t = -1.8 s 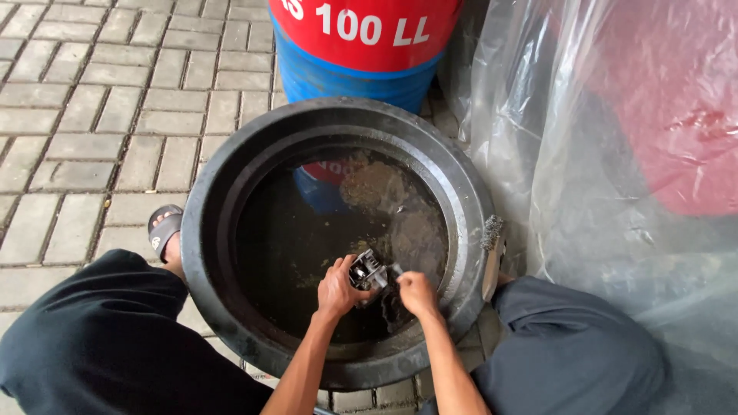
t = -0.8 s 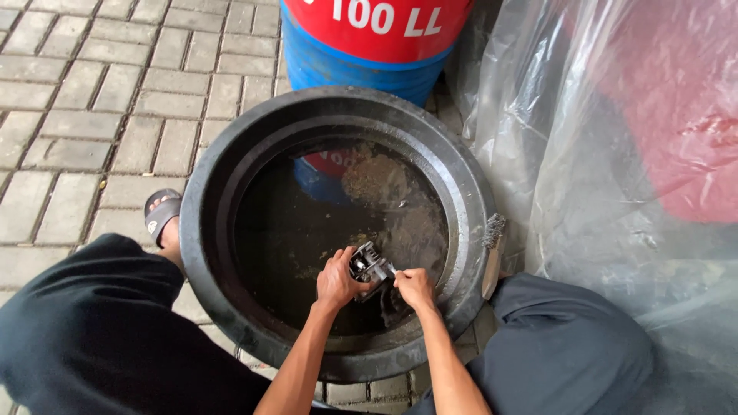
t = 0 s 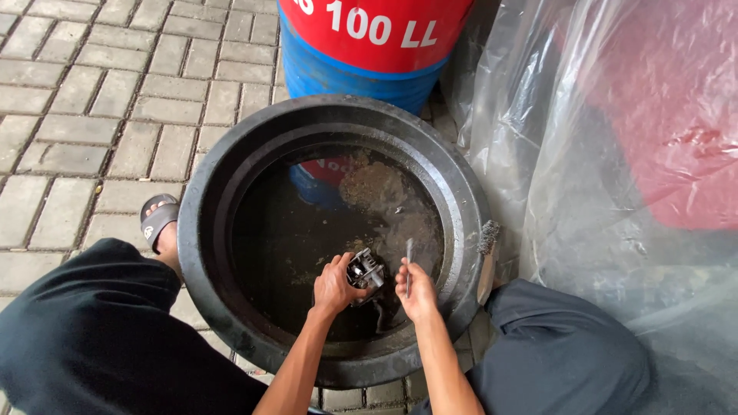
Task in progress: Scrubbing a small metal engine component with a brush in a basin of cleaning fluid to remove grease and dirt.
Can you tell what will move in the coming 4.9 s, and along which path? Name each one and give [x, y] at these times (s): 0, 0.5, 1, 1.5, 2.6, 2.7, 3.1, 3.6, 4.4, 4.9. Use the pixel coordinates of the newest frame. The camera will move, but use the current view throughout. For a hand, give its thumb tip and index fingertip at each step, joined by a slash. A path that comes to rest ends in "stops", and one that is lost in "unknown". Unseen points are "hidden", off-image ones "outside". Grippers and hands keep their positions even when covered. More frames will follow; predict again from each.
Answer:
small toothbrush-style scrubbing brush: [409, 261] [439, 257] [405, 268] [436, 250] [420, 261] [416, 268] [405, 276] [393, 285] [391, 276] [420, 270]
right hand: [407, 265]/[401, 260] [439, 263]/[434, 250] [416, 288]/[405, 288] [443, 264]/[439, 258] [428, 271]/[421, 261] [416, 277]/[409, 269] [414, 282]/[411, 282] [409, 284]/[398, 287] [398, 277]/[399, 277] [412, 276]/[411, 272]

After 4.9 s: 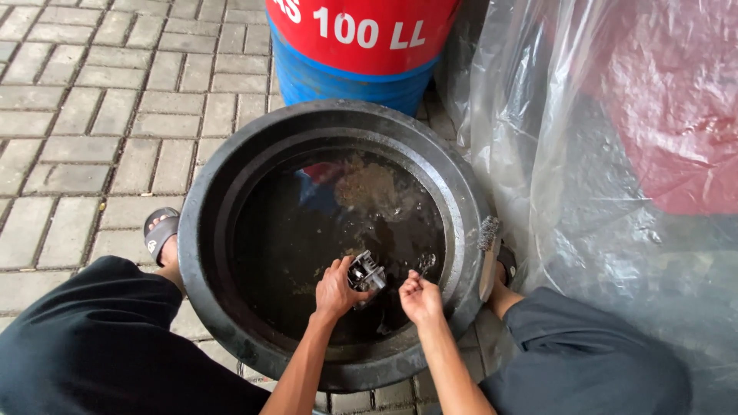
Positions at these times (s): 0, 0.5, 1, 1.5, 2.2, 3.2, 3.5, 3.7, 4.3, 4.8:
small toothbrush-style scrubbing brush: [422, 270] [410, 244] [409, 258] [385, 280] [416, 275] [384, 275] [409, 263] [381, 244] [397, 267] [375, 285]
right hand: [414, 276]/[413, 272] [412, 260]/[404, 250] [412, 271]/[409, 265] [395, 282]/[393, 278] [410, 287]/[405, 282] [386, 279]/[384, 277] [399, 272]/[395, 272] [400, 264]/[389, 264] [419, 254]/[408, 258] [389, 285]/[384, 285]

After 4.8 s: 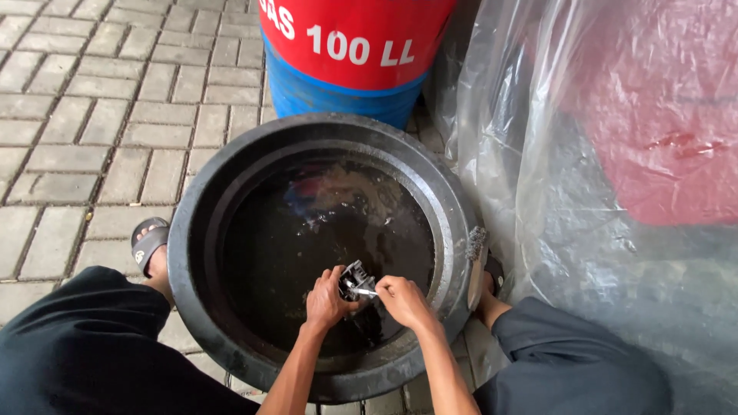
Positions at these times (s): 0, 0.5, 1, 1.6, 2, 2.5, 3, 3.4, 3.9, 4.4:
small toothbrush-style scrubbing brush: [367, 292] [370, 293] [400, 267] [372, 294] [386, 271] [371, 293] [376, 291] [365, 307] [362, 302] [367, 300]
left hand: [362, 306]/[344, 270] [364, 305]/[344, 270] [364, 307]/[345, 270] [364, 307]/[346, 270] [361, 307]/[346, 271] [359, 306]/[347, 271] [362, 306]/[346, 269] [356, 319]/[346, 268] stops
right hand: [380, 292]/[375, 292] [379, 296]/[373, 300] [405, 281]/[397, 279] [378, 301]/[373, 306] [392, 284]/[384, 277] [379, 301]/[372, 305] [387, 303]/[376, 302] [372, 321]/[362, 314] [370, 311]/[360, 303] [379, 309]/[367, 304]

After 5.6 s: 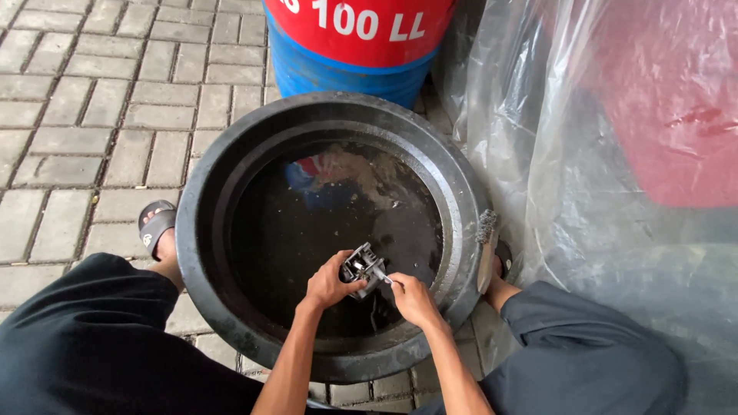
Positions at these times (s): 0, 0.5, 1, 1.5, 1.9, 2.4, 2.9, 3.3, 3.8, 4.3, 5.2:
left hand: [365, 287]/[353, 253] [366, 285]/[354, 252] [369, 283]/[354, 255] [359, 272]/[354, 256] stops
right hand: [392, 283]/[383, 279] [389, 289]/[380, 292] [387, 289]/[380, 290] [392, 288]/[385, 294] [379, 285]/[381, 299] [384, 283]/[384, 296] [389, 274]/[390, 288] [378, 278]/[379, 291] [382, 278]/[379, 286] [385, 273]/[383, 281] [376, 276]/[377, 285]

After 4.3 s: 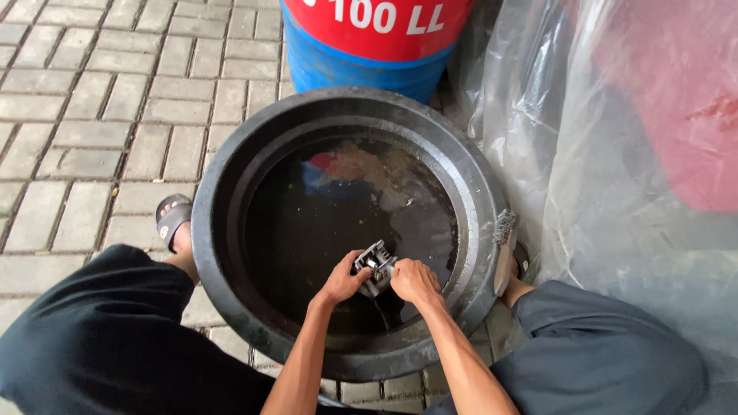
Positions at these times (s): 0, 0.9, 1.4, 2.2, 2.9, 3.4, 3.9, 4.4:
small toothbrush-style scrubbing brush: [390, 266] [383, 269] [392, 270] [398, 272] [396, 259] [408, 252] [392, 255] [369, 274]
left hand: [371, 271]/[366, 252] [372, 271]/[368, 252] [370, 270]/[366, 252] [372, 271]/[368, 252] [371, 270]/[367, 252] [382, 285]/[363, 251] [376, 287]/[360, 256] [362, 291]/[357, 253]
right hand: [398, 272]/[395, 280] [388, 275]/[389, 284] [397, 271]/[397, 283] [405, 272]/[407, 286] [404, 261]/[401, 273] [407, 253]/[407, 266] [398, 257]/[392, 262] [381, 278]/[381, 291]

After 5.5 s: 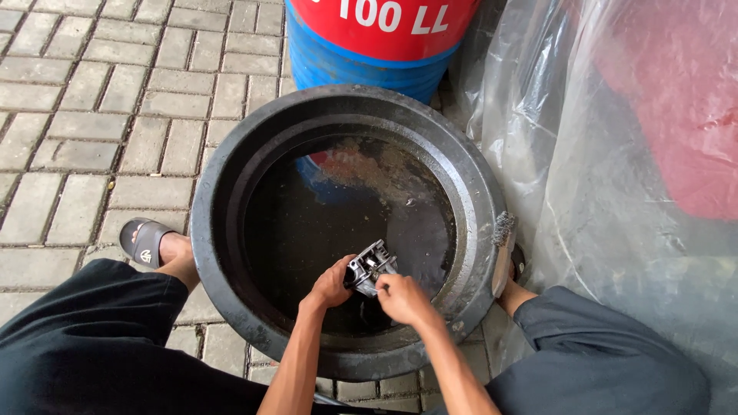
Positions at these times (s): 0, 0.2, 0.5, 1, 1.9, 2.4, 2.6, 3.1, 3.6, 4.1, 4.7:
small metal engine cylinder head: [370, 267] [371, 267] [371, 268] [371, 267] [374, 268] [365, 260] [359, 258] [358, 252] [360, 255] [351, 260] [351, 264]
small toothbrush-style scrubbing brush: [371, 286] [373, 284] [371, 289] [371, 289] [386, 308] hidden hidden hidden [389, 282] stops
left hand: [352, 290]/[356, 257] [351, 291]/[356, 257] [350, 289]/[356, 256] [350, 290]/[354, 255] [371, 256]/[361, 254] [359, 256]/[347, 253] [355, 254]/[342, 254] [353, 248]/[339, 250] [357, 246]/[345, 250] [347, 252]/[336, 263] [346, 257]/[331, 270]
right hand: [378, 296]/[375, 301] [381, 299]/[382, 307] [382, 297]/[384, 308] [378, 296]/[385, 307] [399, 311]/[397, 320] [410, 306]/[412, 302] [408, 308]/[412, 311] [400, 305]/[409, 300] [398, 292]/[397, 303] [395, 289]/[399, 305] [396, 291]/[393, 303]

